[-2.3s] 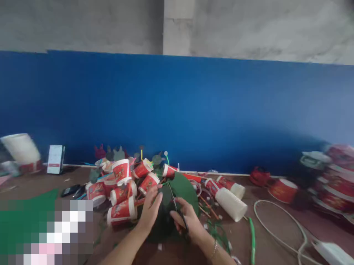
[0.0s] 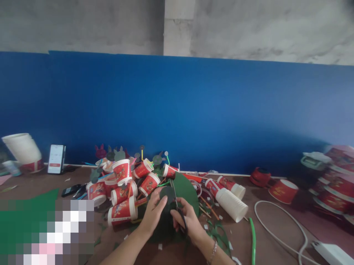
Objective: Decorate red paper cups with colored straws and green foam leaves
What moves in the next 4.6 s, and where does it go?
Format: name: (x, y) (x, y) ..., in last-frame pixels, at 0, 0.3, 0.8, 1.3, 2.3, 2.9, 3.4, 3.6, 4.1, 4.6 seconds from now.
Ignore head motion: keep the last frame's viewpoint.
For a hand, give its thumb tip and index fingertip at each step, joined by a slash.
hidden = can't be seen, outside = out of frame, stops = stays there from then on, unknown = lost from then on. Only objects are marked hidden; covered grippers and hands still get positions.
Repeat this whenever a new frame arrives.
black-handled scissors: (178, 208) (178, 207) (177, 208) (177, 208) (176, 208) (176, 208) (176, 209) (175, 209) (175, 208) (196, 196)
left hand: (166, 196)/(168, 190) (165, 195)/(168, 193) (164, 194)/(167, 193) (163, 194)/(166, 191) (161, 193)/(164, 189) (161, 194)/(163, 189) (161, 194)/(164, 191) (161, 194)/(163, 190) (162, 193)/(165, 190) (161, 193)/(161, 200)
right hand: (169, 210)/(171, 203) (170, 209)/(171, 202) (168, 210)/(171, 203) (168, 210)/(171, 203) (168, 210)/(170, 203) (168, 211)/(170, 204) (168, 211)/(170, 204) (168, 211)/(169, 204) (166, 212)/(169, 212) (189, 190)/(194, 184)

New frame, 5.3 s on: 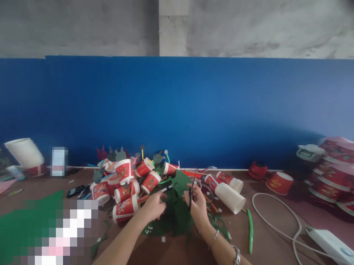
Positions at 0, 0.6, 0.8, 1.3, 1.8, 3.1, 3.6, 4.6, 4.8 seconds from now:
black-handled scissors: (191, 194) (180, 214) (186, 215) (186, 211) (188, 223) stops
dark green round foam leaf: (166, 205) (164, 214) (164, 214) (164, 214) (171, 198) (172, 193) (169, 193) stops
red paper cup with orange and yellow straws: (126, 210) (126, 208) (130, 209) (145, 201) (154, 203) (138, 216) stops
white tape roll: (196, 185) (196, 185) (196, 185) (196, 185) (196, 185) hidden (196, 185) (186, 182) (185, 182)
left hand: (164, 204)/(167, 196) (135, 212)/(144, 193) (125, 218)/(138, 194) (149, 205)/(139, 180) (160, 197)/(143, 180) (176, 194)/(173, 193) (168, 190)/(172, 185) (166, 188)/(171, 183) (167, 190)/(172, 182)
right hand: (184, 190)/(187, 187) (180, 223)/(183, 211) (189, 228)/(190, 218) (199, 220)/(192, 213) (180, 205)/(174, 199) (187, 196)/(181, 183) (201, 191)/(193, 179) (179, 189)/(184, 186) (177, 193)/(182, 186)

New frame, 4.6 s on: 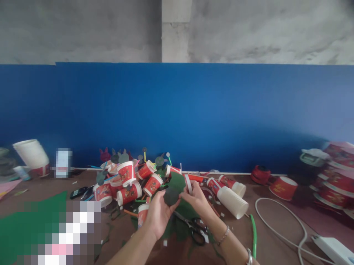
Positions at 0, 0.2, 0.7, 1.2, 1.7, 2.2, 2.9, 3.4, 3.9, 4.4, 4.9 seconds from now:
red paper cup with orange and yellow straws: (144, 217) (144, 217) (144, 217) (144, 217) (144, 217) (144, 217) (144, 217) (144, 217) (142, 224) stops
white tape roll: (188, 185) (186, 186) (184, 187) (177, 187) (178, 189) (179, 190) (178, 193) (177, 198) (205, 194) (208, 200) (208, 200)
left hand: (168, 191)/(173, 186) (169, 193)/(174, 185) (178, 209)/(175, 187) unknown
right hand: (181, 193)/(186, 189) (179, 196)/(183, 190) (178, 198)/(181, 190) (179, 191)/(174, 199) (177, 195)/(172, 199) (178, 195)/(175, 205) (177, 196)/(183, 210) (182, 191)/(187, 204) (200, 193)/(198, 194) (156, 191)/(157, 193) (153, 211)/(155, 198)

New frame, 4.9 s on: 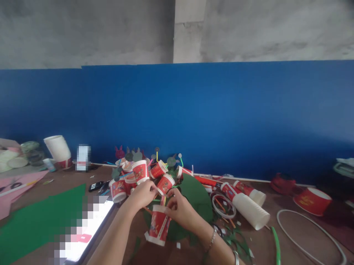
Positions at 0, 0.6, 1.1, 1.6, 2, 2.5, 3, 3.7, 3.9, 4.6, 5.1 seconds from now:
red paper cup with orange and yellow straws: (160, 225) (173, 223) (175, 224) (176, 224) (176, 225) (179, 225) (178, 216) (180, 240) (181, 239) (180, 215) (178, 212)
left hand: (156, 190)/(157, 193) (169, 203)/(171, 202) (171, 204)/(174, 202) (172, 205)/(175, 203) (172, 204)/(174, 202) (179, 197)/(175, 205) (179, 204)/(177, 206) (182, 202)/(178, 204) (181, 200)/(178, 202) (177, 196)/(175, 196) (174, 194)/(177, 195)
right hand: (166, 211)/(167, 198) (177, 200)/(178, 201) (178, 197)/(178, 202) (179, 198)/(179, 202) (179, 197)/(179, 201) (180, 198)/(180, 202) (177, 203)/(181, 204) (179, 205)/(181, 207) (180, 203)/(181, 204) (184, 187)/(182, 190) (179, 191)/(179, 195)

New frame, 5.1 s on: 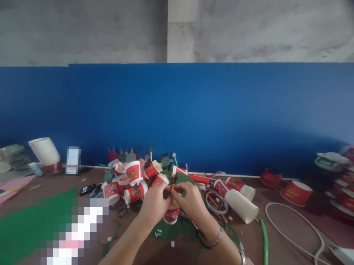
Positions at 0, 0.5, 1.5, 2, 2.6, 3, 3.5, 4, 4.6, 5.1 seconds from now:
dark green round foam leaf: hidden hidden hidden hidden hidden hidden (178, 182) (176, 192) (175, 195) (174, 194)
red paper cup with orange and yellow straws: (171, 211) (171, 206) (171, 207) (172, 205) (173, 198) (172, 196) (174, 211) (173, 227) stops
left hand: (168, 194)/(171, 195) (170, 190)/(169, 193) (168, 192)/(169, 195) (168, 191)/(169, 194) (169, 189)/(169, 179) (168, 197)/(172, 178) (169, 198)/(170, 195) (176, 206)/(176, 204) (175, 210)/(178, 204) (178, 204)/(179, 200)
right hand: (173, 190)/(173, 194) (175, 188)/(174, 188) (177, 192)/(175, 198) (177, 192)/(176, 198) (185, 188)/(182, 189) (173, 200)/(171, 203) (185, 181)/(187, 185) (183, 187)/(179, 183) (182, 191)/(176, 189) (181, 191)/(175, 190)

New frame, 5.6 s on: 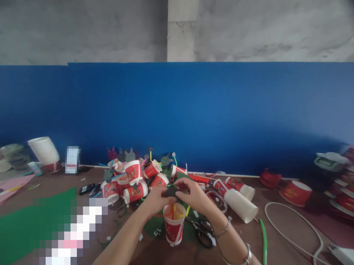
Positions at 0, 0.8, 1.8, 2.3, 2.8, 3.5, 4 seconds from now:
dark green round foam leaf: (171, 192) (171, 192) (170, 193) (168, 193) (156, 200) (163, 194) (168, 194)
red paper cup with orange and yellow straws: (174, 225) (177, 225) (176, 226) (171, 233) (152, 237) (152, 232) (154, 234)
left hand: (177, 200)/(176, 200) (178, 196)/(176, 198) (179, 199)/(175, 201) (176, 201)/(173, 204) (155, 205)/(156, 202) (165, 197)/(168, 190) (173, 197)/(176, 191)
right hand: (179, 194)/(174, 187) (177, 190)/(170, 191) (175, 192)/(176, 194) (174, 191)/(174, 198) (183, 203)/(177, 205) (182, 202)/(178, 202) (197, 194)/(193, 194)

